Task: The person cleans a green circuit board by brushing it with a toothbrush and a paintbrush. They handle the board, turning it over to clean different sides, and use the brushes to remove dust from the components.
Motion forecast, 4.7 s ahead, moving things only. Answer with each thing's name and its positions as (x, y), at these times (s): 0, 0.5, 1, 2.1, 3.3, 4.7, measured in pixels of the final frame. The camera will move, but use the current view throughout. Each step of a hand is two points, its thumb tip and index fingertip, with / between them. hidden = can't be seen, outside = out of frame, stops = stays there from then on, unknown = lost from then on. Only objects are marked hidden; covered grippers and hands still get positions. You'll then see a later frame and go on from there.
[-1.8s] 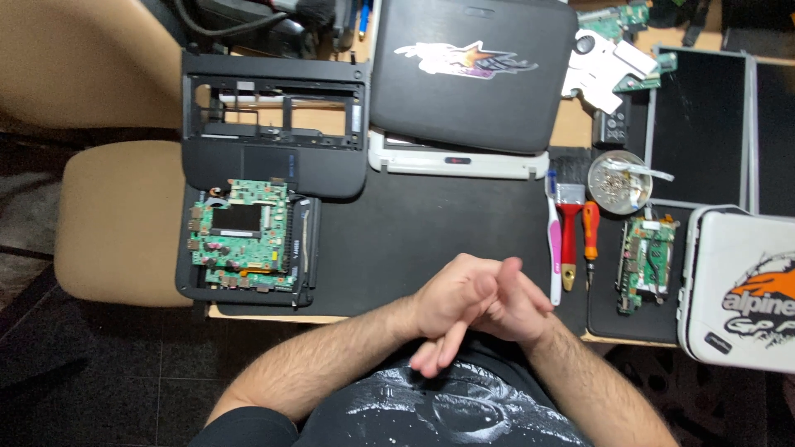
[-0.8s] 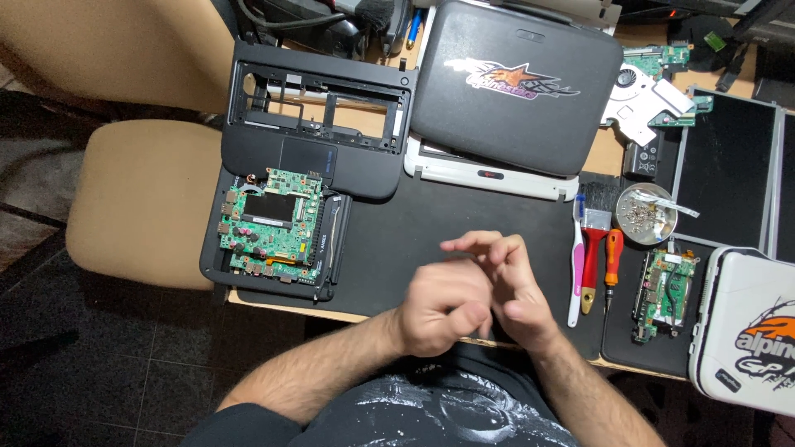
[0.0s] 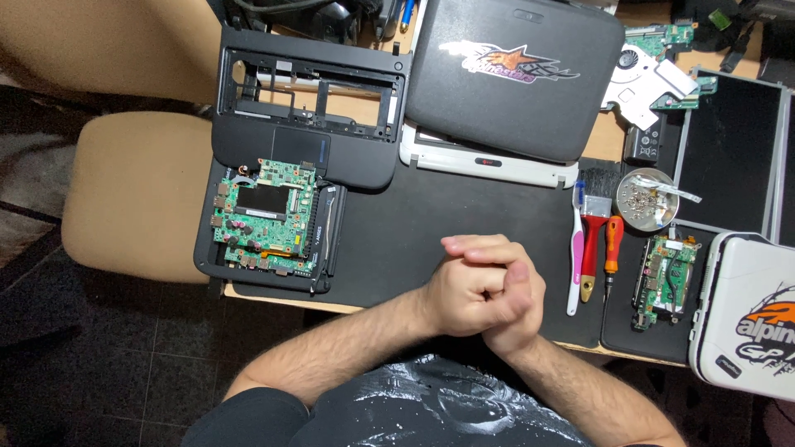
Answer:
green circuit board with black patch: (263, 207) (263, 207) (263, 207) (301, 214) (374, 253) (448, 254)
left hand: (518, 305)/(515, 304) (518, 388)/(541, 253) (473, 331)/(439, 324) (301, 230)/(226, 179) (368, 272)/(330, 219) (453, 261)/(449, 240)
right hand: (526, 279)/(472, 267) (588, 337)/(578, 194) (543, 338)/(520, 324) (316, 247)/(311, 201) (385, 238)/(383, 240) (559, 255)/(578, 247)

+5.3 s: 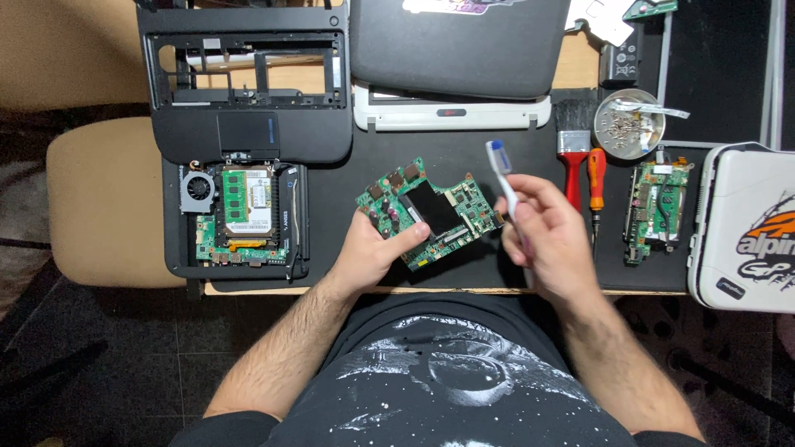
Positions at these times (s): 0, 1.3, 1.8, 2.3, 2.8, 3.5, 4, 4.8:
green circuit board with black patch: (430, 216) (411, 205) (414, 212) (410, 214) (408, 212) (408, 210) (409, 210) (411, 222)
pink and white toothbrush: (513, 209) (505, 164) (490, 165) (493, 166) (491, 173) (490, 179) (495, 179) (490, 196)
left hand: (430, 223)/(426, 203) (453, 206)/(455, 204) (443, 226)/(452, 221) (451, 240)/(452, 227) (446, 241)/(450, 232) (448, 245)/(452, 232) (449, 247)/(450, 234) (455, 252)/(451, 237)
right hand: (510, 209)/(505, 179) (503, 166)/(489, 151) (481, 182)/(474, 175) (478, 205)/(474, 190) (470, 214)/(467, 202) (471, 218)/(468, 207) (473, 215)/(473, 204) (464, 231)/(463, 223)

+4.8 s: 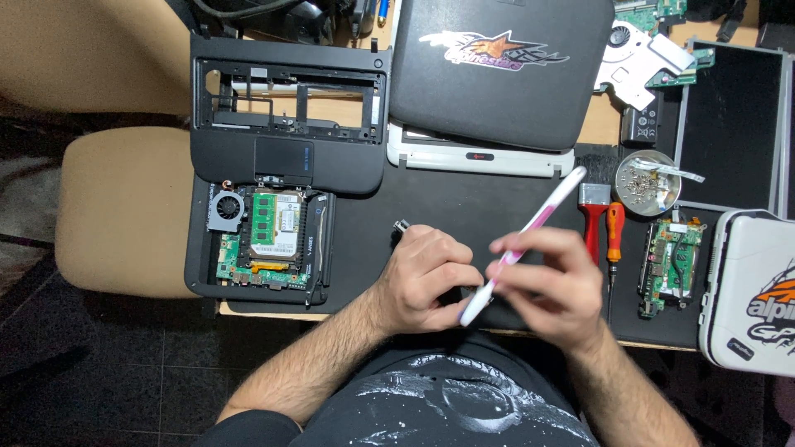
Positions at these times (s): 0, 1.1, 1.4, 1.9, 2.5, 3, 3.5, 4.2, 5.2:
pink and white toothbrush: (522, 245) (525, 241) (537, 228) (535, 237) (543, 226) (540, 229) (535, 235) (528, 236) (532, 229)
right hand: (493, 276)/(494, 269) (501, 267)/(502, 263) (507, 263)/(508, 255) (509, 266)/(510, 259) (510, 266)/(509, 260) (510, 266)/(510, 259) (508, 269)/(508, 261) (504, 268)/(504, 259) (505, 266)/(502, 257)

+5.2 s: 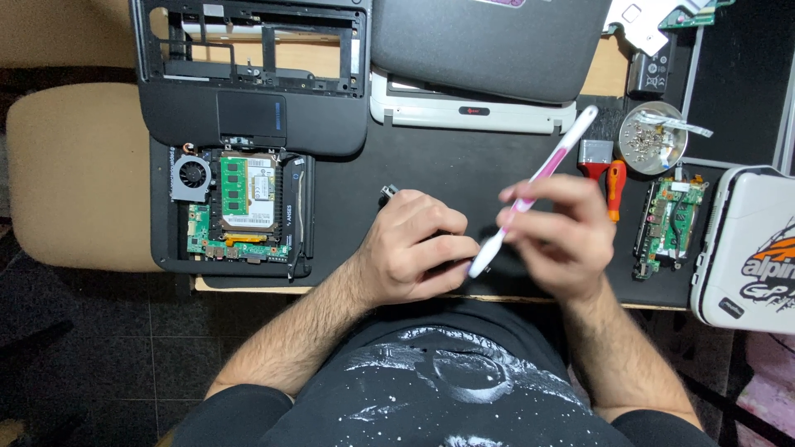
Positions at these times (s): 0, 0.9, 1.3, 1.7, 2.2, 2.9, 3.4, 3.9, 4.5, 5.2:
pink and white toothbrush: (533, 191) (535, 200) (532, 202) (550, 186) (547, 192) (527, 204) (565, 167) (494, 202) (488, 202) (488, 202)
red-handled paintbrush: (594, 168) (594, 168) (594, 168) (594, 168) (594, 168) (594, 168) (594, 168) (594, 168) (590, 181) (629, 235)
right hand: (502, 232)/(499, 223) (502, 230)/(502, 225) (495, 240)/(494, 234) (512, 231)/(510, 223) (512, 233)/(510, 223) (502, 233)/(499, 224) (525, 197)/(523, 184) (507, 214)/(504, 203) (565, 229)/(589, 206) (742, 248)/(714, 232)

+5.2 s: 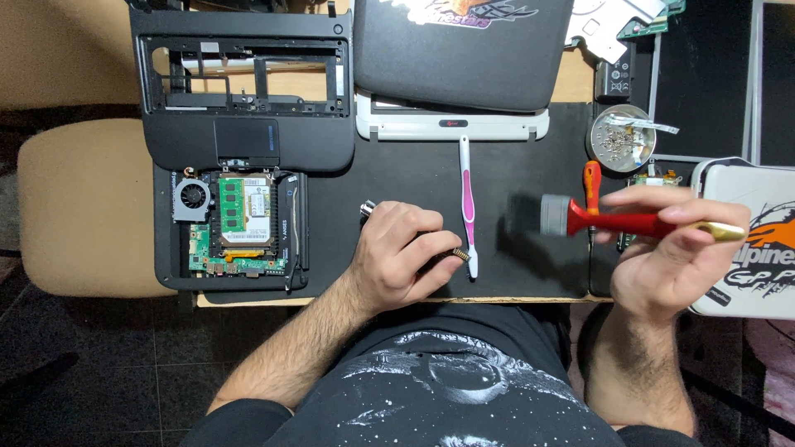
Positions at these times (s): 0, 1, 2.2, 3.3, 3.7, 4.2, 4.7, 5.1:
red-handled paintbrush: (596, 220) (556, 239) (551, 215) (565, 250) (553, 210) (564, 227) (564, 208) (547, 211)
right hand: (695, 222)/(675, 213) (582, 228)/(618, 213) (569, 197)/(609, 194) (580, 242)/(617, 220) (569, 198)/(605, 188) (578, 212)/(609, 194) (579, 201)/(608, 186) (558, 191)/(593, 184)

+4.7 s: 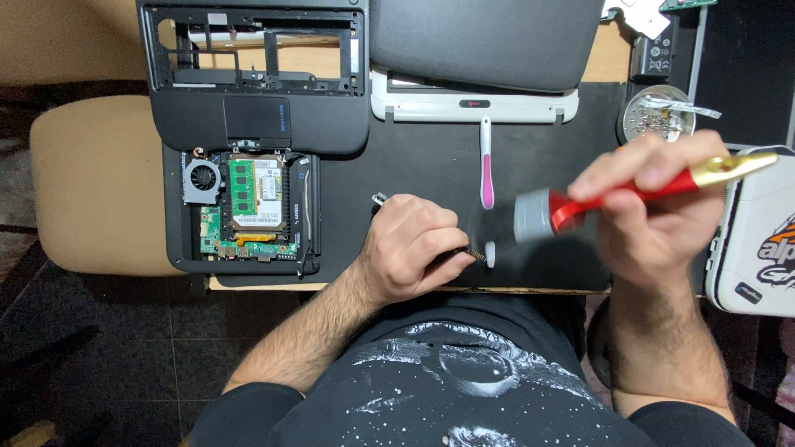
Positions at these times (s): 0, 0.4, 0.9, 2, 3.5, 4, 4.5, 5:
green circuit board with black patch: (429, 230) (427, 231) (431, 227) (447, 206) (438, 229) (443, 227) stops
pink and white toothbrush: (487, 190) (487, 190) (487, 190) (487, 190) (571, 133) (526, 123) (505, 135) (501, 124)
red-handled paintbrush: (594, 201) (574, 203) (596, 182) (543, 222) stops
left hand: (466, 250)/(462, 238) (469, 252)/(462, 238) (471, 251)/(464, 237) (421, 204)/(416, 159) (435, 218)/(435, 199) (437, 217)/(433, 197) (443, 222)/(433, 196) (442, 222)/(433, 197)
right hand: (611, 193)/(644, 178) (586, 181)/(627, 175) (601, 195)/(628, 188) (492, 206)/(490, 194) (509, 170)/(509, 135) (494, 134)/(512, 126) (475, 149)/(494, 118) (470, 137)/(490, 101)

